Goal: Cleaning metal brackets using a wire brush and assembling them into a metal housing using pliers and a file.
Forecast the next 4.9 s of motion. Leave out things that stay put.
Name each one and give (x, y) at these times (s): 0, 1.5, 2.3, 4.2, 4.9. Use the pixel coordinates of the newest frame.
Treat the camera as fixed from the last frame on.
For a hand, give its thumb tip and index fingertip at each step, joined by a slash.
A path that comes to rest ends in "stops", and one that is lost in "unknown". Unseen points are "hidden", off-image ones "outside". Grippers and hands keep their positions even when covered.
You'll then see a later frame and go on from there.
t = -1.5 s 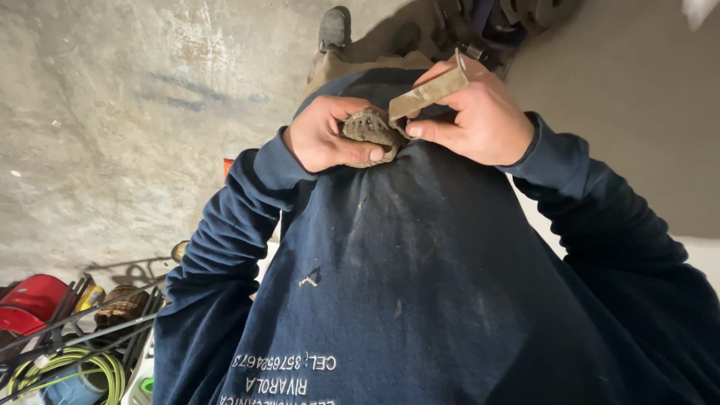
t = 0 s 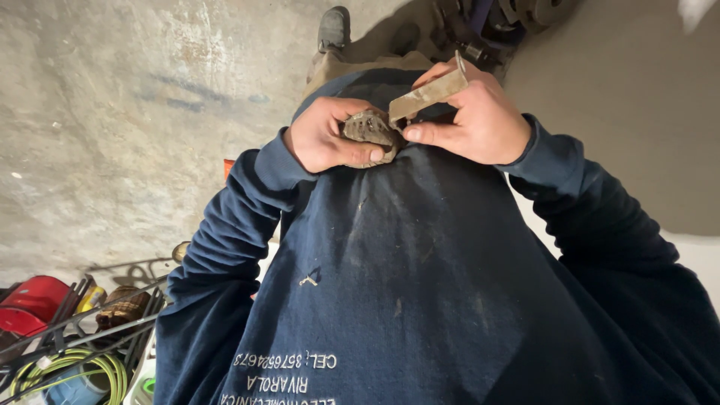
metal housing with U-shaped bracket: (391, 116) (392, 118) (389, 119) outside outside
left hand: (381, 159)/(391, 141) (380, 158)/(394, 134) (380, 158)/(394, 136) (472, 39)/(469, 7) (615, 23)/outside

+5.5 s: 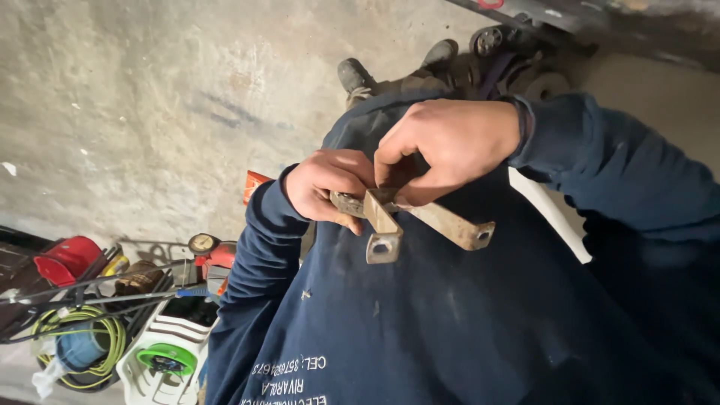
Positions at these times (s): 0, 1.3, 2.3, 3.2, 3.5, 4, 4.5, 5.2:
metal housing with U-shaped bracket: (385, 209) (360, 192) (366, 141) (345, 137) (330, 186) (311, 175) (295, 98) (298, 76)
red-handled wire brush: (491, 3) (491, 3) (491, 3) (491, 3) outside outside outside (362, 83)
left hand: (358, 234)/(361, 208) (325, 216)/(342, 185) (348, 174)/(352, 142) (335, 186)/(332, 155) (329, 220)/(308, 194) (312, 204)/(287, 185) (303, 133)/(279, 114) (308, 101)/(289, 86)
right hand: (401, 207)/(388, 193) (378, 190)/(360, 183) (654, 20)/(655, 30) (413, 81)/(413, 73) (470, 32)/(475, 18) outside (579, 62)/(535, 35) (380, 126)/(381, 120)

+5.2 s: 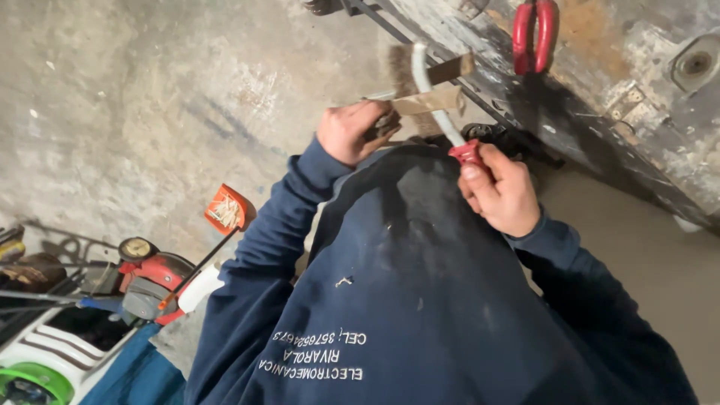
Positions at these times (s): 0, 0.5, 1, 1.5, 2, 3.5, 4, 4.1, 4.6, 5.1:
metal housing with U-shaped bracket: (399, 107) (337, 69) (340, 50) (355, 66) (265, 111) (395, 219) (358, 215) (354, 212) (375, 196) (400, 197)
red-handled wire brush: (450, 129) (447, 90) (401, 113) (395, 93) (589, 93) hidden (552, 93) (552, 93) (552, 93) hidden
red-handled pliers: (536, 32) (536, 32) (536, 32) (536, 32) (536, 32) (537, 58) (582, 132) (573, 155) (468, 236) (459, 232)
left hand: (397, 130)/(390, 113) (323, 92)/(311, 77) (334, 68)/(320, 57) (358, 101)/(346, 88) (273, 140)/(257, 128) (384, 238)/(383, 226) (339, 214)/(342, 212) (335, 211)/(338, 208) (360, 188)/(363, 189) (380, 191)/(382, 190)
right hand: (467, 166)/(461, 162) (468, 118)/(450, 119) (422, 146)/(411, 146) (421, 122)/(409, 119) (576, 128)/(571, 119) (531, 78)/(544, 62) (614, 125)/(586, 144) (572, 203)/(569, 194) (492, 269)/(465, 230) (480, 263)/(448, 226)

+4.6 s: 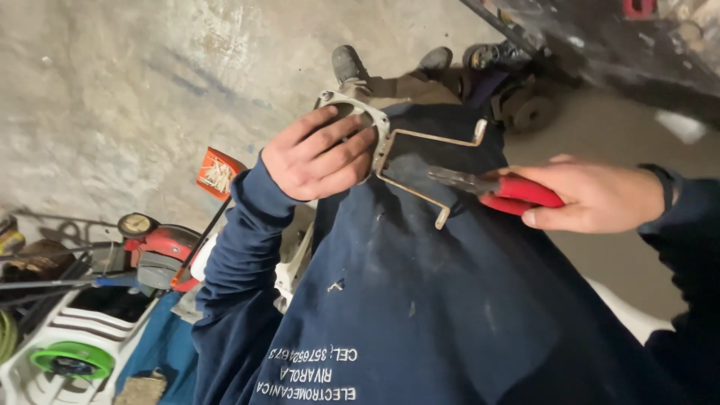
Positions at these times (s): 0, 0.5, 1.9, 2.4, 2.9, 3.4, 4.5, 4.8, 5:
metal housing with U-shaped bracket: (382, 153) (415, 151) (420, 148) (426, 144) (430, 151) (437, 153) stops
red-handled pliers: (501, 189) (494, 182) (489, 168) (507, 172) (504, 173) (496, 184) (508, 175) (511, 183) (508, 184)
left hand: (363, 144)/(367, 146) (389, 146)/(392, 144) (387, 158)/(395, 149) (401, 140)/(404, 135) (402, 146)/(406, 139) (405, 144)/(416, 139) stops
right hand: (526, 222)/(490, 178) (511, 216)/(469, 176) (494, 190)/(480, 148) (521, 209)/(476, 167) (523, 207)/(472, 183) (521, 213)/(477, 193) (516, 209)/(468, 174) (510, 210)/(490, 153) (515, 216)/(473, 168)

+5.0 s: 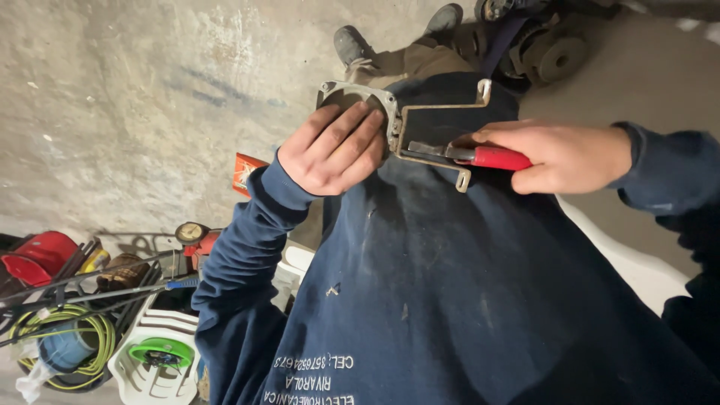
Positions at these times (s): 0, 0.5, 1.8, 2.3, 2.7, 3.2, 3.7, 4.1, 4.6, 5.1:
red-handled pliers: (475, 156) (460, 149) (480, 156) (465, 147) (477, 153) (463, 142) (476, 153) (461, 144) (474, 153) (479, 144)
left hand: (366, 128)/(374, 127) (370, 128)/(374, 123) (375, 126)/(385, 123) (377, 125)/(381, 119) (381, 124)/(385, 121) (372, 124)/(380, 120) (374, 126)/(386, 122) stops
right hand: (511, 185)/(461, 139) (480, 160)/(467, 112) (517, 181)/(469, 133) (489, 154)/(467, 110) (515, 180)/(461, 137) (492, 137)/(471, 100) (514, 185)/(466, 140) (479, 152)/(465, 111) (511, 179)/(470, 139) (507, 170)/(472, 119)

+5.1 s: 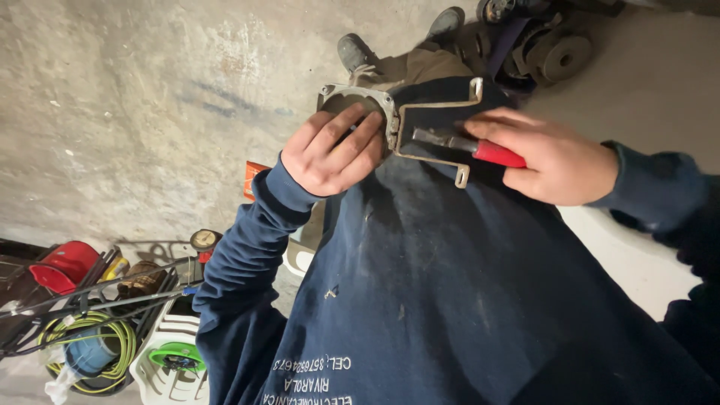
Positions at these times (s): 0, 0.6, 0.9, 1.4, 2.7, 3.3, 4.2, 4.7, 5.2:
metal housing with U-shaped bracket: (398, 129) (397, 133) (401, 135) (400, 140) (389, 203) (404, 201) (389, 217) stops
red-handled pliers: (475, 147) (456, 149) (472, 158) (481, 158) (478, 180) (466, 174) (477, 197) (488, 198) (476, 191)
left hand: (373, 135)/(378, 129) (369, 137)/(376, 134) (372, 136)/(379, 132) (366, 147)/(375, 142) (385, 212)/(411, 137) (386, 201)/(420, 167) (373, 221)/(392, 201) (374, 219)/(391, 203) (381, 220)/(398, 195)
right hand: (504, 172)/(466, 124) (481, 153)/(458, 119) (505, 185)/(461, 142) (515, 185)/(466, 145) (503, 177)/(448, 174) (465, 171)/(448, 145) (508, 196)/(456, 171) (537, 199)/(455, 176) (499, 174)/(465, 152)

